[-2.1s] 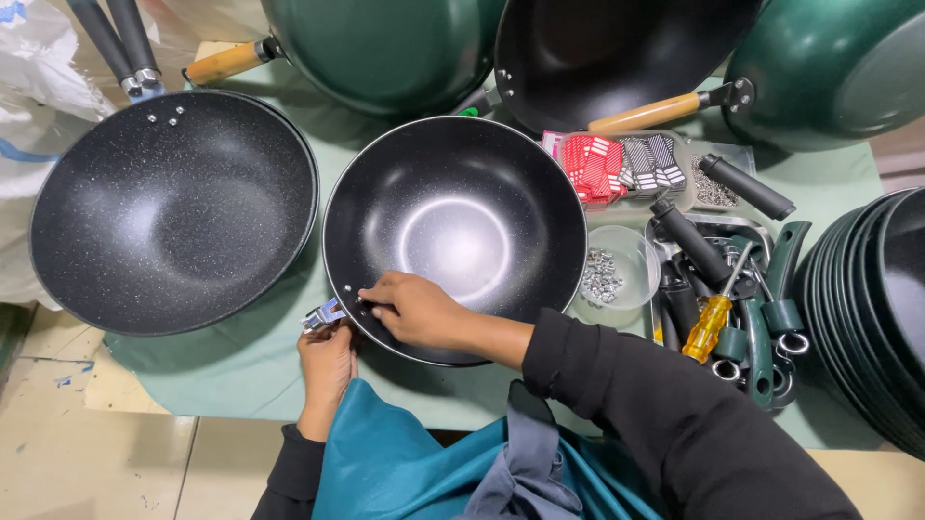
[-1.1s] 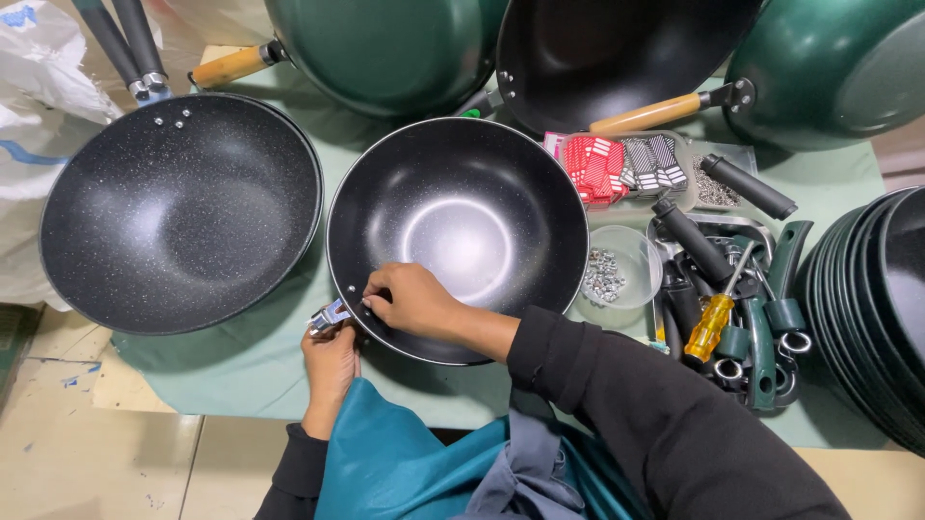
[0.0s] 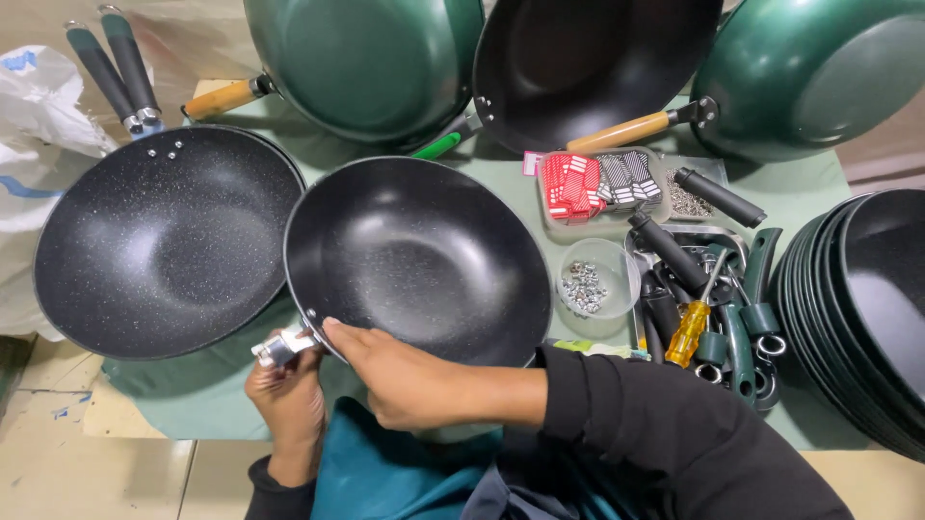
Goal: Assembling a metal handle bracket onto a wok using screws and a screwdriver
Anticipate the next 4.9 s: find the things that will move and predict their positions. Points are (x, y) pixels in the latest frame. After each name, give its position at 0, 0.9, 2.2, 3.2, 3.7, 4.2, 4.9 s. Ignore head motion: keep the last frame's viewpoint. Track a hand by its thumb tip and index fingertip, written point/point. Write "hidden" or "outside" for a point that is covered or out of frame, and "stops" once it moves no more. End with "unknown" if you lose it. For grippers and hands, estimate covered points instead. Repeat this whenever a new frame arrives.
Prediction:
small green wok with black speckled interior: (418, 274) (554, 239) (492, 278) stops
shiny metal handle bracket: (285, 347) (669, 160) (615, 233) (624, 228) stops
left hand: (320, 342)/(303, 332) (641, 170)/(633, 165) (586, 230)/(587, 234) (589, 226)/(593, 225) (589, 229)/(592, 228) (596, 227)/(603, 227) (598, 224)/(604, 227)
right hand: (376, 388)/(328, 325) (640, 262)/(627, 217) (586, 290)/(574, 258) stops

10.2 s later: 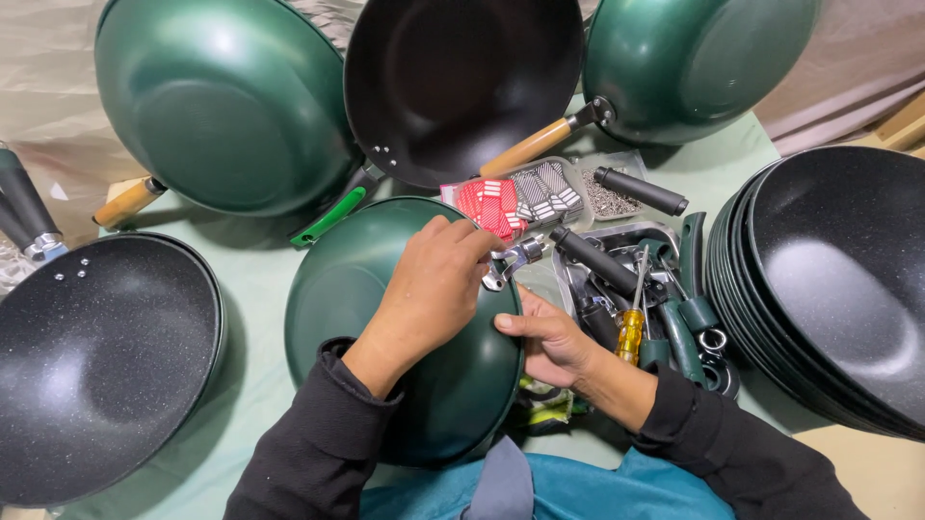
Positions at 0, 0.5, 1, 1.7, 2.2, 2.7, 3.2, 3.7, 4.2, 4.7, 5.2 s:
small green wok with black speckled interior: (403, 331) (404, 331) (404, 331) (402, 331) (403, 331) (403, 332) (405, 331) (400, 332) (379, 327) (320, 311) (348, 323)
shiny metal handle bracket: (513, 259) (514, 259) (514, 258) (512, 259) (514, 259) (514, 260) (513, 257) (508, 255) (452, 250) (260, 358) (238, 445)
left hand: (480, 267)/(498, 250) (478, 266)/(498, 251) (485, 268)/(499, 246) (470, 253)/(493, 236) (486, 268)/(497, 235) (480, 267)/(498, 244) (474, 261)/(496, 244) (476, 264)/(491, 244) (431, 263)/(420, 271) (256, 377)/(252, 382) (272, 430)/(259, 425)
right hand: (498, 325)/(481, 291) (498, 325)/(481, 290) (496, 324)/(481, 291) (496, 326)/(479, 290) (496, 326)/(481, 290) (496, 325)/(479, 287) (497, 323)/(480, 287) (491, 316)/(475, 280) (460, 311)/(453, 293) (315, 407)/(290, 368) (318, 448)/(280, 410)

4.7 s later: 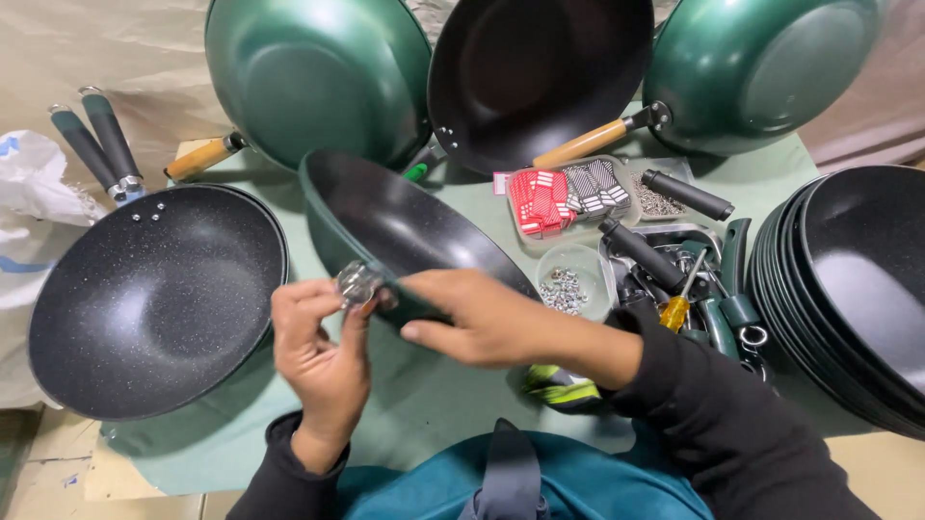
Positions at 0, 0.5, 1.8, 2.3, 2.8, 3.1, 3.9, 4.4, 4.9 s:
small green wok with black speckled interior: (416, 248) (403, 286) (435, 293) (435, 293) (430, 292) (426, 293) stops
shiny metal handle bracket: (360, 285) (292, 388) (312, 376) (311, 375) (308, 375) (303, 374) stops
left hand: (356, 300)/(350, 305) (322, 378)/(312, 371) (338, 382)/(335, 367) (333, 378)/(333, 366) (333, 368)/(327, 363) (330, 365)/(324, 358) stops
right hand: (405, 334)/(383, 299) (368, 398)/(336, 357) (346, 351)/(348, 350) (347, 352)/(351, 350) (354, 345)/(355, 352) (440, 274)/(435, 275) (578, 277)/(569, 277) (576, 274)/(565, 272) (585, 269)/(569, 277)

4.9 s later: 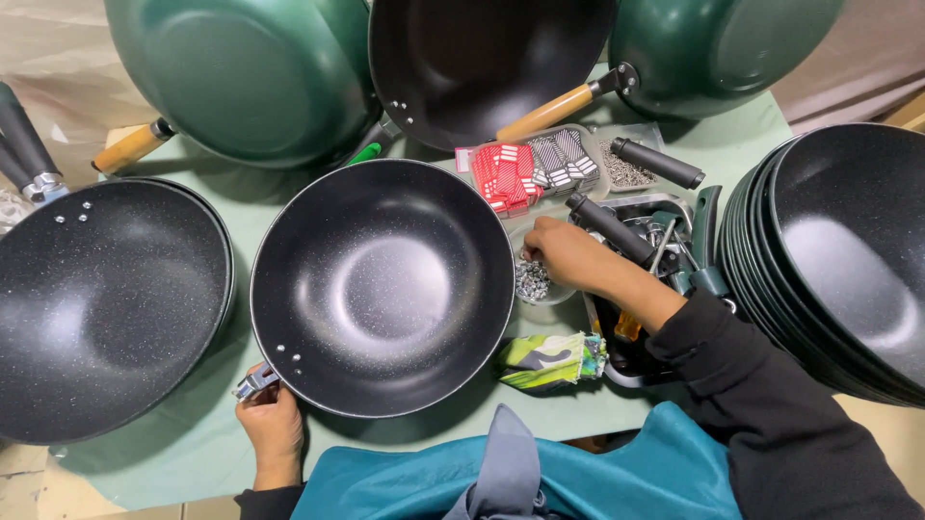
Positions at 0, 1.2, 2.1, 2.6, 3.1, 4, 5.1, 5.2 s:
small silver nut: hidden hidden hidden (519, 266) (505, 244) (321, 337) hidden hidden
left hand: (288, 368)/(278, 361) (289, 368)/(279, 361) (280, 378)/(273, 367) (280, 385)/(278, 375) (272, 422)/(278, 411) (327, 333)/(340, 321) (299, 375)/(295, 372) (297, 372)/(294, 370)
right hand: (554, 255)/(537, 264) (541, 268)/(524, 265) (525, 272)/(527, 270) (524, 267)/(526, 269) (507, 247)/(507, 245) (333, 337)/(334, 343) (302, 370)/(299, 364) (300, 372)/(297, 366)

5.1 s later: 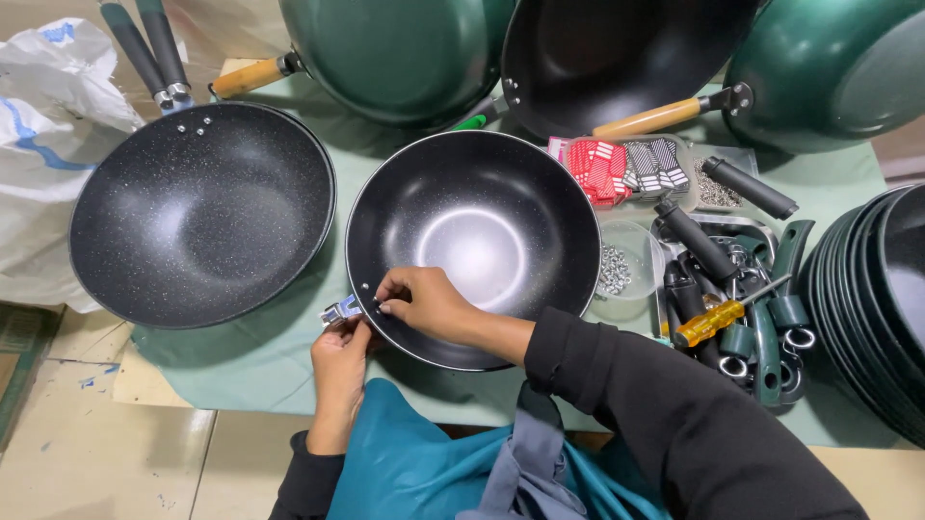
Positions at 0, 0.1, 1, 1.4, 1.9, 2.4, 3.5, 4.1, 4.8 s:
shiny metal handle bracket: (341, 311) (341, 310) (342, 311) (342, 311) (343, 310) (342, 311) (342, 312) (340, 310) (338, 282)
right hand: (382, 305)/(379, 299) (380, 307)/(378, 301) (378, 309)/(377, 305) (379, 310)/(378, 304) (381, 309)/(381, 306) (381, 308)/(380, 307) (396, 351)/(381, 305) (401, 344)/(385, 312) (420, 335)/(385, 282)

